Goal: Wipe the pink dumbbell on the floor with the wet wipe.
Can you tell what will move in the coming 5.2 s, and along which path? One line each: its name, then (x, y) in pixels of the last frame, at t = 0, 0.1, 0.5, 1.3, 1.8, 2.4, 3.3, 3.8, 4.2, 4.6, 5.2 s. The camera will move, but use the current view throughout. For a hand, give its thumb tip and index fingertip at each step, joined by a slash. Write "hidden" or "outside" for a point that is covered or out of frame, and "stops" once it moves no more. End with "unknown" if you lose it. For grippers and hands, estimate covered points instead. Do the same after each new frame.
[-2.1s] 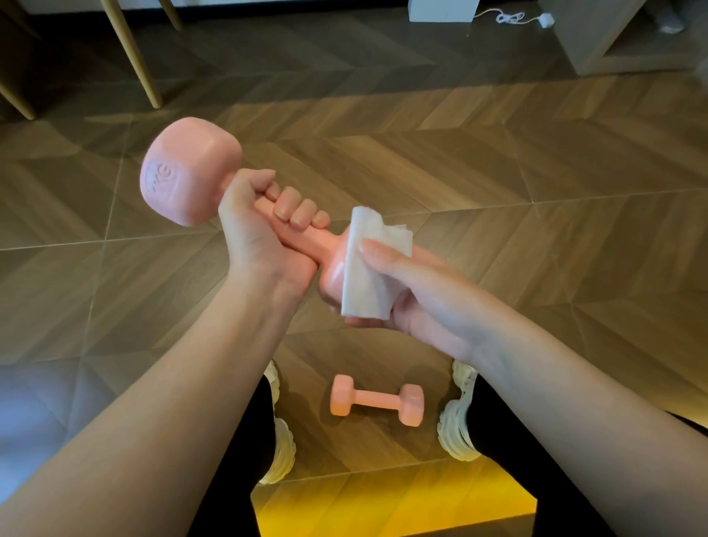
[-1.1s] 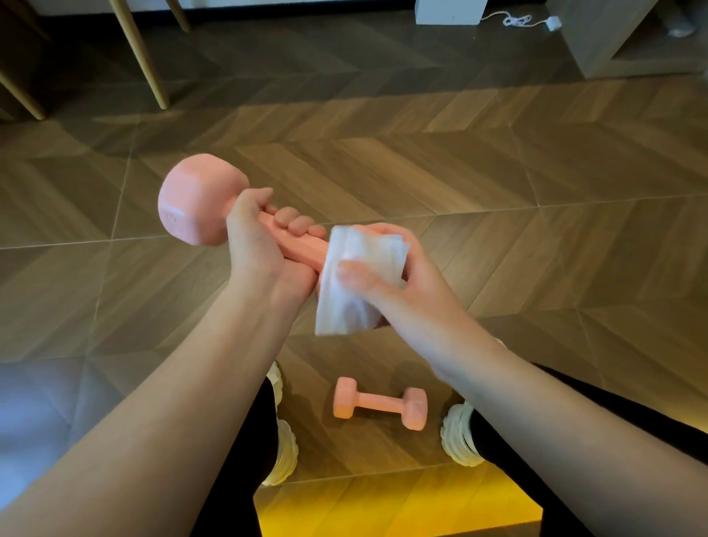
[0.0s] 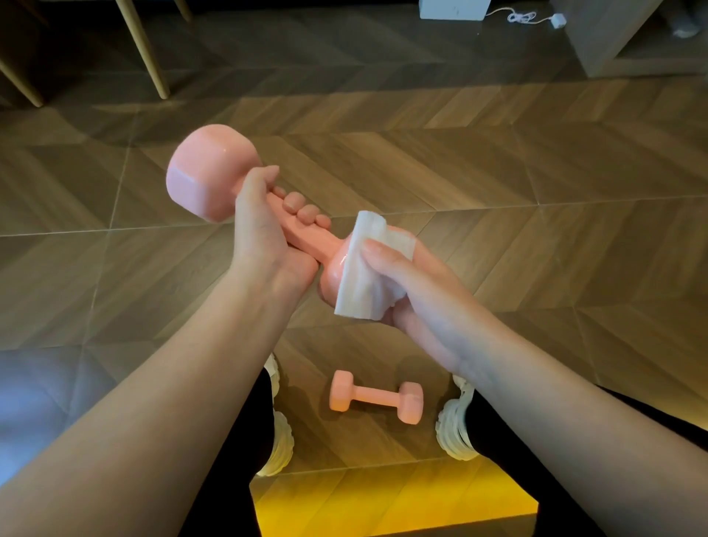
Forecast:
white wet wipe: (371, 267) (371, 272) (379, 262) (362, 271) (370, 259) (384, 262) (375, 268) (379, 257) (381, 261) (377, 265) (380, 270)
left hand: (285, 169)/(279, 196) (285, 173)/(279, 199) (297, 175)/(288, 199) (287, 176)/(278, 200) (274, 173)/(266, 200) (294, 164)/(287, 190) (296, 185)/(288, 204) (283, 173)/(279, 201) (302, 173)/(291, 198) (304, 179)/(293, 201) (293, 177)/(281, 199)
right hand: (359, 247)/(360, 228) (344, 266)/(353, 233) (359, 243)/(353, 239) (346, 285)/(353, 231) (363, 261)/(347, 236) (366, 254)/(351, 240) (356, 282)/(359, 235) (367, 248)/(349, 245) (369, 243)/(364, 236) (365, 244)/(363, 233) (368, 272)/(359, 229)

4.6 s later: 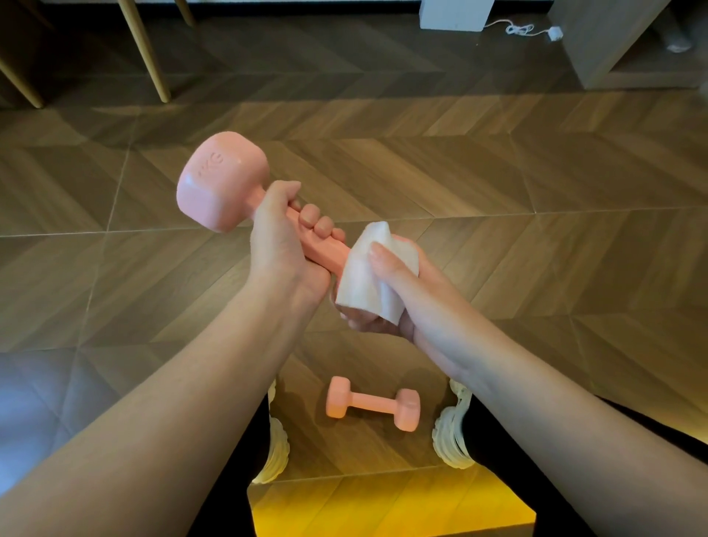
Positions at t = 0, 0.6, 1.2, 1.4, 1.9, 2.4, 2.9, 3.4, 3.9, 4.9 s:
right hand: (365, 252)/(363, 240) (368, 280)/(359, 236) (368, 269)/(354, 258) (349, 283)/(364, 244) (359, 258)/(367, 242) (377, 243)/(372, 245) (370, 255)/(356, 250) (363, 308)/(365, 233) (363, 290)/(363, 233) (362, 260)/(360, 254)

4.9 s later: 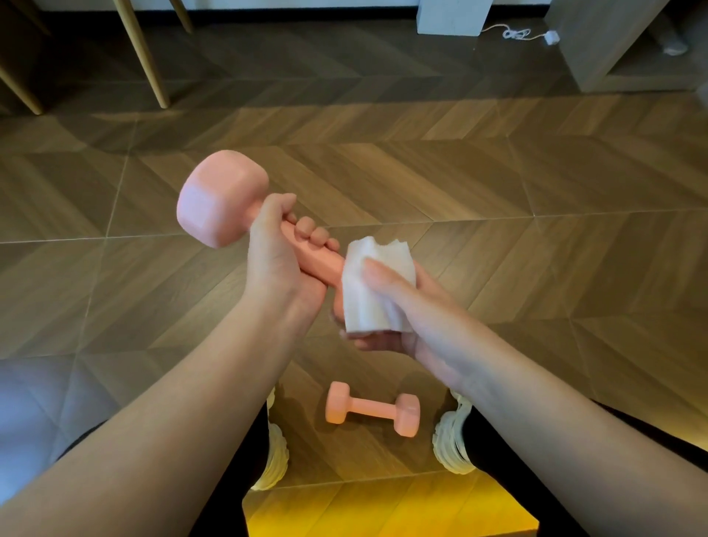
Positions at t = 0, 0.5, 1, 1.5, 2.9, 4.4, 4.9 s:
pink dumbbell: (293, 246) (287, 244) (299, 244) (287, 250) (309, 266) (312, 266) (317, 261)
white wet wipe: (376, 286) (373, 286) (378, 282) (370, 294) (364, 317) (360, 314) (369, 318)
left hand: (300, 196)/(289, 220) (294, 201)/(281, 222) (307, 199)/(296, 220) (288, 200)/(282, 226) (328, 219)/(312, 242) (341, 222)/(324, 232) (346, 218)/(326, 229)
right hand: (358, 268)/(357, 261) (354, 271)/(362, 254) (360, 261)/(362, 257) (358, 288)/(357, 257) (350, 371)/(348, 311) (361, 357)/(345, 311) (360, 366)/(359, 313)

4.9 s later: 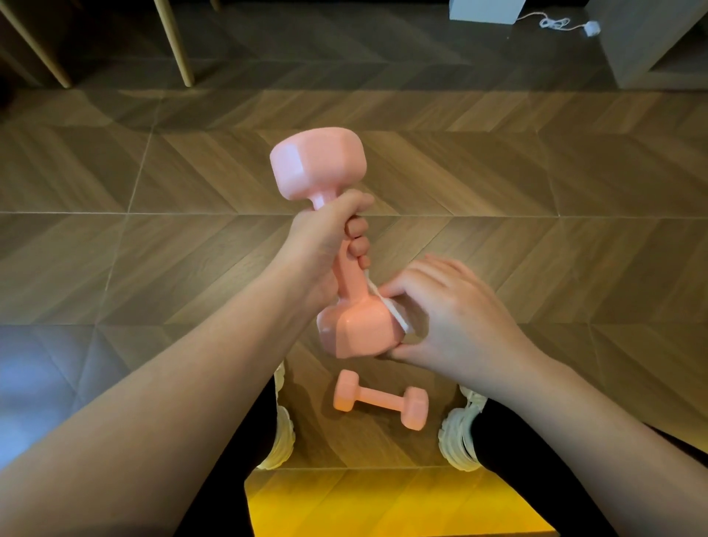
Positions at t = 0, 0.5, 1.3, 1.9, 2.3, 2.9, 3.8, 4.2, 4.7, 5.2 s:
pink dumbbell: (341, 246) (339, 242) (342, 243) (354, 230) (348, 241) (344, 233) (348, 239) (360, 235) (348, 236) (333, 237)
white wet wipe: (391, 307) (389, 292) (392, 290) (400, 284) (394, 292) (388, 284) (394, 292) (402, 288) (392, 285) (386, 284)
left hand: (373, 204)/(353, 213) (367, 192)/(345, 207) (370, 194)/(354, 210) (384, 197)/(366, 199) (379, 202)/(363, 214) (376, 188)/(357, 201) (377, 196)/(360, 212) (394, 199)/(382, 210) (382, 194)/(366, 213) (360, 191)/(341, 205)
right hand: (378, 355)/(381, 302) (367, 355)/(365, 291) (366, 352)/(367, 299) (375, 338)/(389, 286) (365, 349)/(383, 294) (354, 345)/(359, 285) (366, 351)/(379, 297) (375, 342)/(386, 295) (368, 345)/(390, 292) (352, 350)/(359, 286)

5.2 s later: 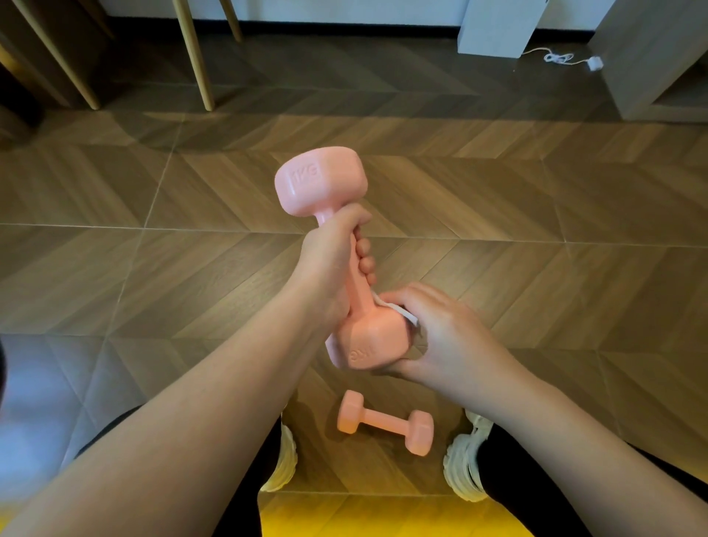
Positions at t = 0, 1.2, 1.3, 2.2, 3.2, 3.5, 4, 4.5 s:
pink dumbbell: (346, 261) (362, 262) (364, 258) (353, 261) (360, 263) (371, 254) (357, 259) (368, 259)
white wet wipe: (397, 309) (400, 313) (406, 308) (402, 317) (400, 315) (411, 308) (399, 307) (413, 311)
left hand: (373, 218)/(356, 232) (391, 220)/(374, 236) (392, 215)/(381, 231) (382, 219)/(366, 235) (386, 219)/(370, 235) (386, 223)/(383, 230) (382, 218)/(367, 233) (396, 219)/(379, 233)
right hand: (363, 373)/(371, 310) (380, 369)/(375, 317) (389, 360)/(385, 311) (380, 364)/(393, 315) (365, 379)/(373, 321) (380, 360)/(400, 306) (351, 366)/(376, 311) (374, 377)/(390, 320)

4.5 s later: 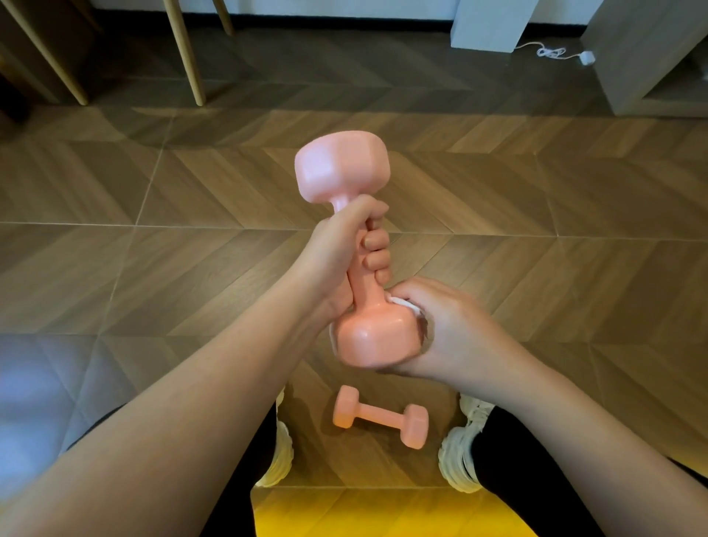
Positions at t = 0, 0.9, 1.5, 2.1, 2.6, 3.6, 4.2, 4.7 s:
pink dumbbell: (360, 252) (359, 270) (364, 270) (376, 274) (418, 246) (449, 219) (446, 227) (461, 230)
white wet wipe: (405, 304) (408, 312) (403, 309) (384, 316) (404, 284) (460, 212) (448, 209) (482, 212)
left hand: (387, 213)/(370, 226) (397, 230)/(379, 245) (399, 224)/(384, 244) (413, 224)/(402, 243) (410, 225)/(419, 241) (420, 270)/(415, 275) (420, 277)/(414, 284) (431, 262)/(390, 227)
right hand: (366, 370)/(381, 314) (412, 300)/(397, 300) (405, 310)/(390, 299) (368, 320)/(370, 307) (390, 283)/(384, 269) (476, 217)/(460, 199) (473, 196)/(456, 223) (495, 203)/(472, 202)

